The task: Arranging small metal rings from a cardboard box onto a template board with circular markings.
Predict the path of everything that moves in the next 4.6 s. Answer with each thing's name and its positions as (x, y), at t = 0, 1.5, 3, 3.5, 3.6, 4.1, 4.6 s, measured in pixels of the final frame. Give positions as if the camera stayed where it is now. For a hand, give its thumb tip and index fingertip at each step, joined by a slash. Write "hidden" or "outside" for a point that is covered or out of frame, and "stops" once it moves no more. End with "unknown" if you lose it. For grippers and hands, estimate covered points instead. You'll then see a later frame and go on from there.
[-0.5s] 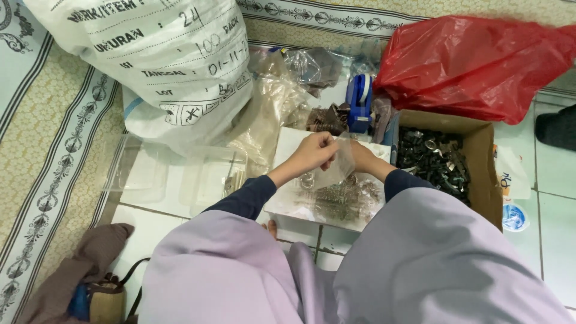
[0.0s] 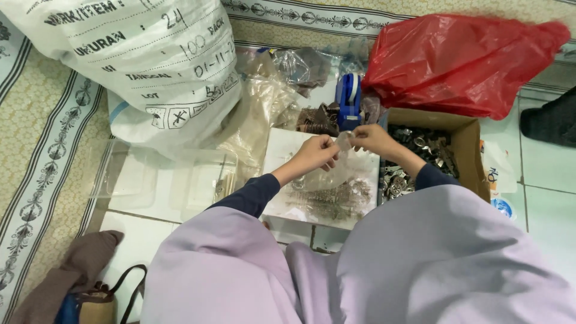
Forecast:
small clear plastic bag: (329, 164) (292, 127) (309, 150) (327, 171) (328, 168) (326, 170) (298, 148)
round silver metal ring: hidden (324, 182) (327, 179) (335, 167) (337, 164) (350, 146) hidden
left hand: (338, 149)/(336, 153) (291, 129)/(289, 140) (303, 145)/(300, 154) (331, 148)/(329, 155) (333, 148)/(332, 154) (327, 145)/(326, 152) (282, 133)/(281, 145)
right hand: (348, 142)/(351, 142) (344, 127)/(340, 131) (328, 188)/(327, 174) (328, 170)/(324, 168) (342, 148)/(340, 148) (338, 159)/(336, 151) (346, 154)/(348, 149)

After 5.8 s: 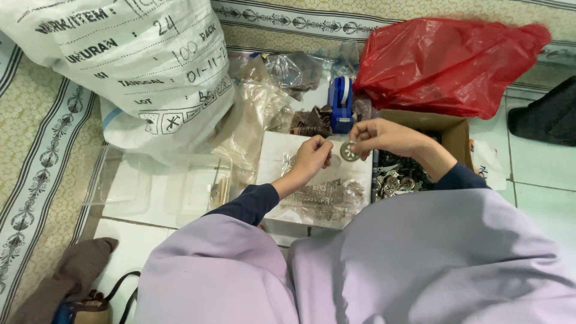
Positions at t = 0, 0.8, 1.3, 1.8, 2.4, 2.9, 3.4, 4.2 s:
small clear plastic bag: (331, 164) (300, 153) (319, 155) (323, 154) (321, 158) (299, 152) (334, 157) (333, 158)
left hand: (330, 145)/(330, 154) (281, 141)/(281, 151) (308, 137)/(308, 146) (311, 140)/(311, 149) (309, 141)/(309, 150) (276, 138)/(280, 149) (322, 142)/(320, 151) (324, 144)/(317, 153)
right hand: (351, 150)/(350, 146) (346, 149)/(346, 148) (329, 165)/(338, 152) (337, 165)/(342, 158) (330, 152)/(333, 149) (340, 148)/(343, 147) (336, 186)/(335, 175) (340, 143)/(344, 141)

